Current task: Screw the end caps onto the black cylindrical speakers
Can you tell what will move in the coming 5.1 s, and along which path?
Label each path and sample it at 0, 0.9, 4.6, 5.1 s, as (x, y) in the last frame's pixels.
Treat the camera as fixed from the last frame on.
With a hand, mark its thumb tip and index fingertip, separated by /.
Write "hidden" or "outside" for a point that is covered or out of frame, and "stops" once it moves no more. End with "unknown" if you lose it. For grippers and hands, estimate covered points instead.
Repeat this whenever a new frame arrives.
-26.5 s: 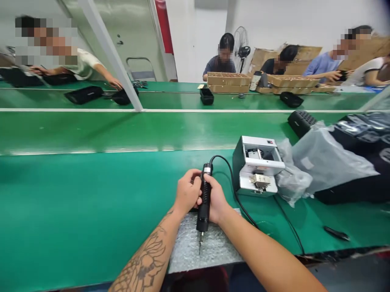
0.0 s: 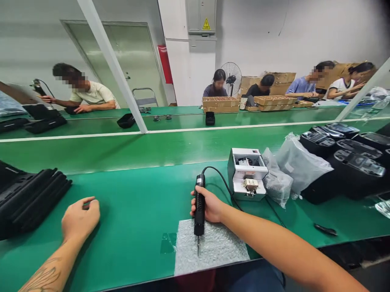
small dark part: (86, 205) (104, 202) stops
left hand: (93, 199)/(94, 200) (108, 201)/(105, 197) stops

